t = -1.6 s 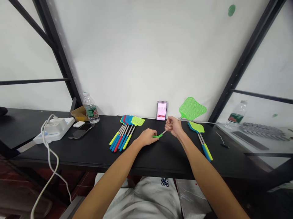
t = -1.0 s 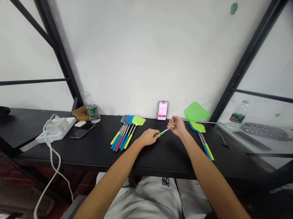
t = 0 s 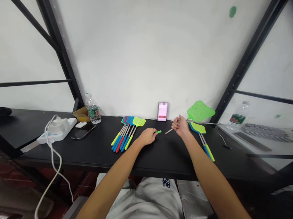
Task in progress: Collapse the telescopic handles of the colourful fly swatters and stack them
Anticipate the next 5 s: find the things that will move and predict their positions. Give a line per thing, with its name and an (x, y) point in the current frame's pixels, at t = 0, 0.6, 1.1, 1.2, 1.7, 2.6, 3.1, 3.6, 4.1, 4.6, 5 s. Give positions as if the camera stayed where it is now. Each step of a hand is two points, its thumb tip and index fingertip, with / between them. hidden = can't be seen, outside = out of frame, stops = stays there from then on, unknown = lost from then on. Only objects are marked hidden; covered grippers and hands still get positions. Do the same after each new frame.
green fly swatter: (200, 112) (194, 109) (189, 107) (189, 108) (185, 113) (193, 116) (191, 116) (181, 117) (176, 117) (167, 124) (166, 124)
telescopic metal rod: (175, 128) (174, 128) (172, 128) (171, 128) (165, 129) (167, 128) (168, 129) (163, 132) (161, 131) (155, 133) (153, 136)
green handle grip: (157, 133) (149, 131) (150, 131) hidden hidden hidden hidden hidden hidden hidden hidden
left hand: (157, 133)/(156, 135) (149, 132)/(147, 132) (154, 129)/(152, 130) (158, 131)/(155, 132) (161, 137)/(156, 139) (158, 135)/(156, 137) (159, 137)/(156, 138) (161, 137)/(157, 140) (161, 135)/(157, 139) (160, 132)/(157, 137) (159, 132)/(157, 138)
right hand: (178, 115)/(178, 121) (175, 116)/(176, 121) (170, 117)/(170, 123) (170, 117)/(169, 124) (166, 118)/(163, 127) (177, 116)/(174, 121) (177, 116)/(174, 121) (166, 120)/(165, 126) (168, 120)/(168, 124) (159, 128)/(162, 132) (158, 128)/(160, 133)

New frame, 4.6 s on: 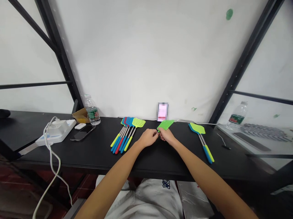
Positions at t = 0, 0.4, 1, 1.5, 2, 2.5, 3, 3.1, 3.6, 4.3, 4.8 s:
green fly swatter: (166, 125) (165, 125) (165, 122) (165, 119) (165, 119) (179, 118) (168, 120) (168, 119) (166, 120) stops
telescopic metal rod: (155, 134) (152, 137) (147, 142) stops
right hand: (158, 129)/(161, 133) (157, 129)/(160, 133) (157, 125)/(159, 130) (160, 123)/(160, 127) (163, 121)/(163, 124) (176, 117)/(176, 121) (164, 122)/(166, 125) (165, 122)/(166, 125) (164, 122)/(166, 126) stops

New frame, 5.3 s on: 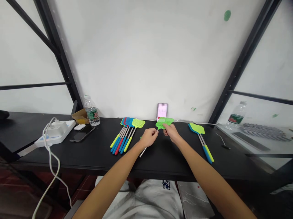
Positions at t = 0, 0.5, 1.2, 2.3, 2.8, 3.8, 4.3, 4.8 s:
green fly swatter: (164, 123) (163, 122) (162, 122) (187, 119) (187, 120) (185, 118) (193, 118) (193, 119)
telescopic metal rod: (148, 144) (148, 144) (148, 144) (163, 126) (163, 126) (164, 126) (166, 125) (167, 125)
left hand: (159, 132)/(156, 137) (158, 132)/(156, 137) (157, 131)/(156, 136) (148, 133)/(148, 133) (149, 132)/(149, 132) (152, 132)/(153, 135) (150, 132)/(150, 134) (150, 131)/(151, 133)
right hand: (162, 125)/(165, 129) (159, 126)/(161, 131) (156, 128)/(160, 133) unknown

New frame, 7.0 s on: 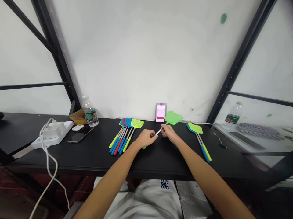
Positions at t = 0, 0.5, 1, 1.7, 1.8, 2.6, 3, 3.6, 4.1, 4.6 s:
green fly swatter: (173, 118) (177, 118) (170, 120) (149, 115) (143, 115) (139, 123) (139, 123) (133, 122) stops
yellow fly swatter: (195, 128) (195, 128) (195, 128) (195, 128) (195, 128) (186, 125) (182, 126) (179, 125) (181, 121) (167, 115)
blue fly swatter: (189, 128) (189, 128) (189, 128) (189, 128) (189, 128) (189, 128) (180, 128) (184, 126) stops
telescopic metal rod: (159, 131) (160, 130) (157, 132) (144, 126) (140, 128) hidden hidden hidden hidden hidden
telescopic metal rod: (200, 139) (200, 139) (200, 139) (200, 139) (200, 139) hidden hidden hidden hidden (181, 125)
green handle grip: (146, 145) (151, 137) (151, 137) (138, 149) (135, 149) hidden hidden (128, 148) stops
left hand: (157, 136)/(155, 139) (157, 136)/(154, 139) (157, 134)/(154, 137) (145, 128)/(143, 131) (141, 129)/(139, 131) (136, 134)/(135, 131) (135, 132)/(127, 126) (133, 131)/(124, 127) stops
right hand: (161, 124)/(164, 130) (163, 122)/(167, 128) (157, 125)/(160, 132) (170, 122)/(170, 129) (178, 124)/(178, 126) (187, 130)/(195, 128) (187, 132)/(191, 129) (183, 132)/(187, 130) (185, 128)/(187, 126) (176, 121)/(173, 120)

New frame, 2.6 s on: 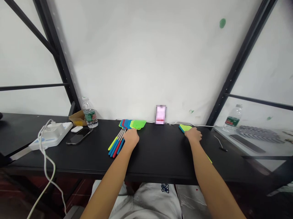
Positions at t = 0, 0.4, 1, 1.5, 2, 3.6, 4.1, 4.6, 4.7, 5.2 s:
green fly swatter: (138, 125) (139, 125) (132, 124) (133, 124) (134, 124) stops
yellow fly swatter: (186, 128) (182, 128) (178, 127) (181, 123) (167, 118) (178, 119) (177, 120) (191, 120) (190, 120) (169, 122)
telescopic metal rod: hidden hidden hidden hidden (181, 128) (159, 130) (161, 131) (168, 128) (167, 128) (154, 142)
left hand: (136, 136)/(134, 133) (134, 134)/(126, 128) (132, 133)/(123, 129) (133, 133)/(124, 129) (134, 133)/(123, 129) (158, 135)/(155, 138) (158, 135)/(155, 139) (154, 135)/(152, 138) (152, 134)/(150, 136) (157, 132)/(155, 136)
right hand: (187, 133)/(195, 130) (186, 135)/(191, 132) (183, 134)/(186, 132) (185, 130)/(187, 128) (176, 124)/(173, 122) (165, 123)/(159, 128) unknown

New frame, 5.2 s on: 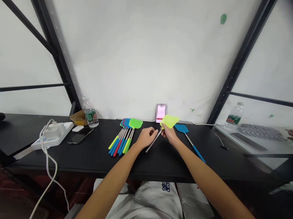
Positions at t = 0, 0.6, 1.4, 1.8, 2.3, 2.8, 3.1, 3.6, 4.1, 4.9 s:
yellow fly swatter: (169, 121) (163, 124) (164, 121) (165, 121) (181, 120) (162, 127) (160, 127) (159, 128) (158, 127) (165, 120)
telescopic metal rod: (154, 141) (149, 146) (151, 144) (151, 144) stops
right hand: (162, 124)/(162, 129) (155, 128)/(157, 132) (159, 123)/(159, 127) (160, 122)/(160, 128) (174, 121)/(173, 124) (165, 127)/(165, 131) (164, 130)/(163, 129) (163, 128)/(166, 132) (161, 133)/(161, 133) (162, 127)/(161, 127)

